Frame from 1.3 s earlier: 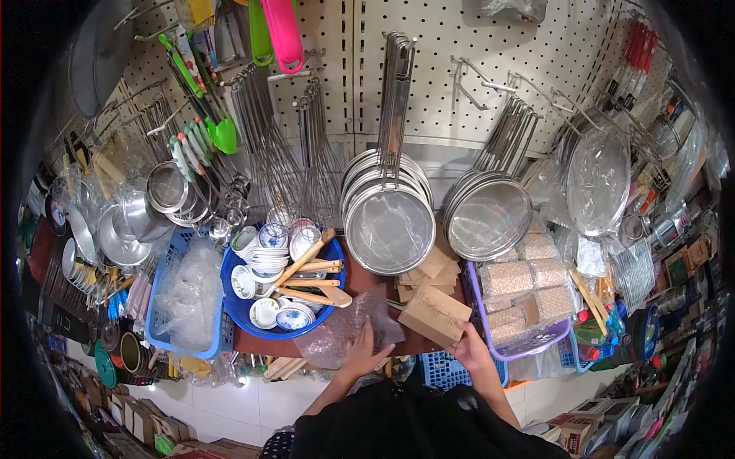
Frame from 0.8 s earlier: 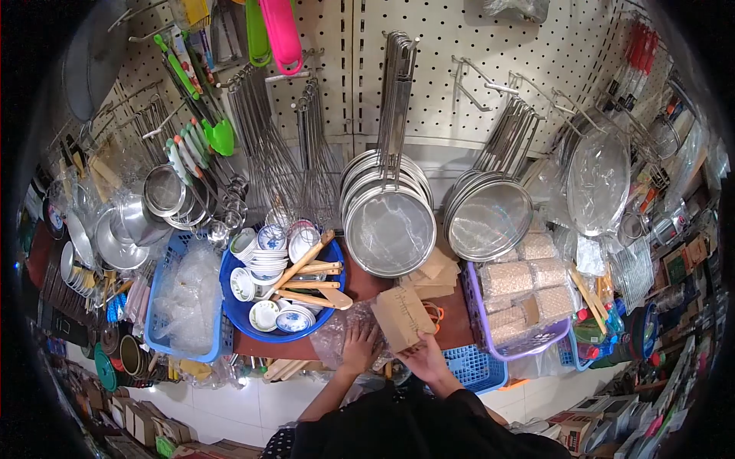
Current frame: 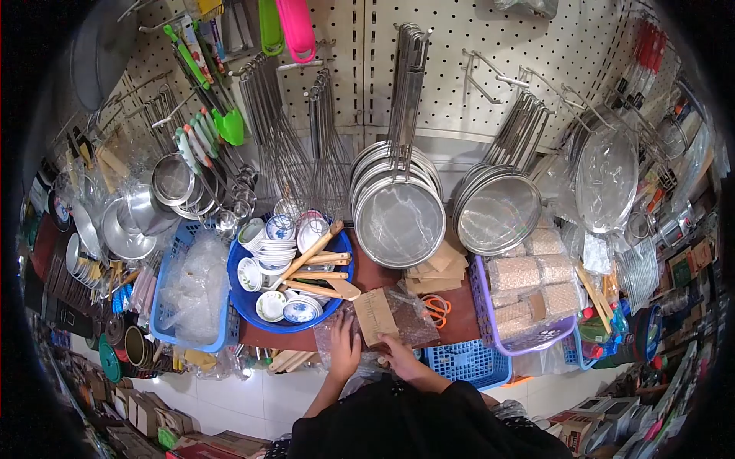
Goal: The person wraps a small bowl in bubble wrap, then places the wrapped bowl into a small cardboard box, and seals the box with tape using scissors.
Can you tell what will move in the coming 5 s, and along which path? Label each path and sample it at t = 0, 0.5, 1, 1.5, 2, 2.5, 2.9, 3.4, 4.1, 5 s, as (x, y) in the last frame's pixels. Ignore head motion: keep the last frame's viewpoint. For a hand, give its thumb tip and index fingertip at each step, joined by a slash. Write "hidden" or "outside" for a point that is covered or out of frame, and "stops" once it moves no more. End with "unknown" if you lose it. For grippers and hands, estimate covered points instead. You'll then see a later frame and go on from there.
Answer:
small brown cardboard box: (376, 317) (376, 317) (376, 316) (373, 319) (380, 319) (378, 318) (378, 318) (378, 313) (379, 314) (392, 323)
clear bubble wrap sheet: (381, 322) (371, 325) (368, 326) (370, 325) (367, 323) (365, 322) (373, 322) (376, 313) (378, 315) (391, 323)
left hand: (358, 336)/(351, 318) (390, 346)/(383, 325) (386, 345)/(384, 324) (382, 350)/(383, 328) (377, 349)/(362, 330) (346, 343)/(335, 339) (362, 333)/(355, 339) (379, 336)/(374, 332) (368, 336)/(367, 317) (371, 333)/(382, 321)
right hand: (380, 337)/(379, 334) (415, 312)/(426, 305) (400, 310)/(402, 302) (410, 309)/(409, 298) (384, 325)/(380, 313) (383, 336)/(378, 327) (385, 338)/(374, 325) (387, 345)/(381, 332) (380, 368)/(378, 340) (405, 343)/(407, 329)

